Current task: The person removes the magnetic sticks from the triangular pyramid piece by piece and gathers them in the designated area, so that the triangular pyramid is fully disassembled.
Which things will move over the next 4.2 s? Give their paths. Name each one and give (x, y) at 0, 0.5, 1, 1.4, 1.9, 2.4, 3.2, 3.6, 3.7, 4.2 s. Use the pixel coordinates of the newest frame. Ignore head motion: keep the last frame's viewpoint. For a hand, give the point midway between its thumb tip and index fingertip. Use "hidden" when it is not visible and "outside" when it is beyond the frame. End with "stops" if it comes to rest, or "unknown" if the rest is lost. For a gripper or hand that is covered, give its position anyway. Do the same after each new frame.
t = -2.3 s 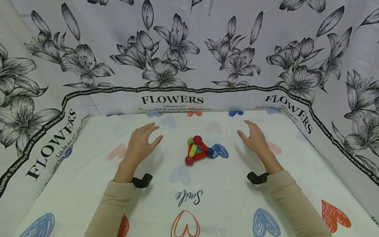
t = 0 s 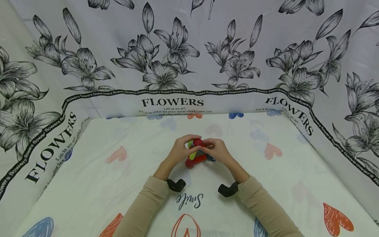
red magnetic ball: (198, 143) (197, 143) (192, 141) (188, 141) (183, 142) (179, 144) (174, 147) (173, 148) (172, 149) (171, 151)
blue magnetic stick: hidden hidden hidden hidden (189, 143) (186, 144) (183, 146) (182, 146) stops
lime green magnetic stick: (193, 155) (193, 155) (192, 153) (190, 153) (187, 154) (186, 154) (183, 155) (182, 156) stops
red magnetic stick: (204, 146) (204, 146) (205, 147) (208, 147) (212, 147) (215, 147) (217, 148) (218, 148) stops
left hand: (197, 143) (197, 144) (192, 142) (187, 142) (182, 143) (178, 145) (173, 148) (171, 149) (171, 149) (169, 152)
right hand: (196, 146) (196, 147) (198, 146) (202, 144) (207, 144) (213, 145) (216, 147) (216, 148) (216, 148) (218, 150)

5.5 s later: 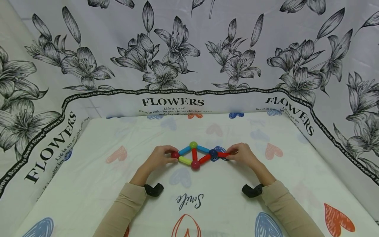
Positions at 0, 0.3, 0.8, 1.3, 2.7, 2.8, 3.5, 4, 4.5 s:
right hand: (223, 156) (222, 154) (206, 151) (192, 148) (178, 153) (178, 153) (181, 147) (183, 152) (180, 158)

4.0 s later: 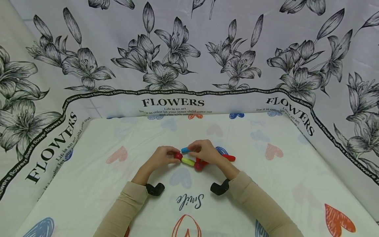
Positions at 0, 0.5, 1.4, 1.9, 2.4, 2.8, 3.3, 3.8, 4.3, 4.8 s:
magnetic stick-and-ball pyramid frame: (202, 161) (204, 155) stops
red magnetic ball: (178, 156) (178, 156) (178, 156) (174, 153) (176, 145) (180, 139) (185, 134) (188, 132) stops
left hand: (176, 158) (176, 158) (175, 158) (172, 154) (172, 145) (177, 139) (182, 133) (185, 131) stops
right hand: (183, 152) (180, 159) (179, 161) (180, 164) (180, 164) (183, 162) (189, 160) (193, 157) stops

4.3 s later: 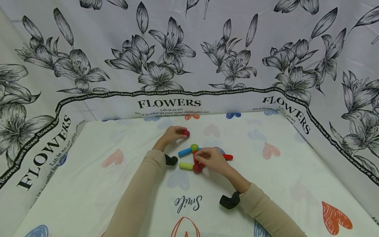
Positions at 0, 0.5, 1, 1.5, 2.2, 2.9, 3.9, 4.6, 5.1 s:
blue magnetic stick: (185, 152) (185, 152) (185, 152) (185, 152) (185, 152) (185, 151) (179, 148) (166, 143) (159, 140)
left hand: (182, 133) (181, 132) (177, 132) (179, 141) (183, 149) (185, 152) (179, 149) (166, 143) (158, 140)
right hand: (190, 158) (191, 157) (192, 153) (192, 147) (191, 146) stops

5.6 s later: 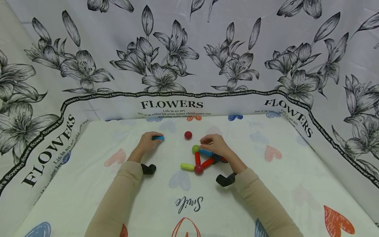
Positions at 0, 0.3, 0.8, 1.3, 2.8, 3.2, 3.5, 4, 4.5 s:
left hand: (157, 138) (156, 137) (155, 138) (152, 137) (180, 161) (185, 167) (187, 168) (187, 169) (187, 171)
right hand: (196, 145) (196, 148) (196, 157) (195, 163) (195, 171) stops

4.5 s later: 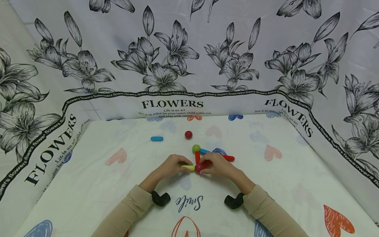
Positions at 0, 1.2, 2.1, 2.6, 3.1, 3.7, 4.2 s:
lime green magnetic stick: (188, 167) (171, 159) (160, 149) (158, 146) (156, 144) stops
left hand: (187, 170) (170, 160) (158, 150) (156, 146) (153, 145) stops

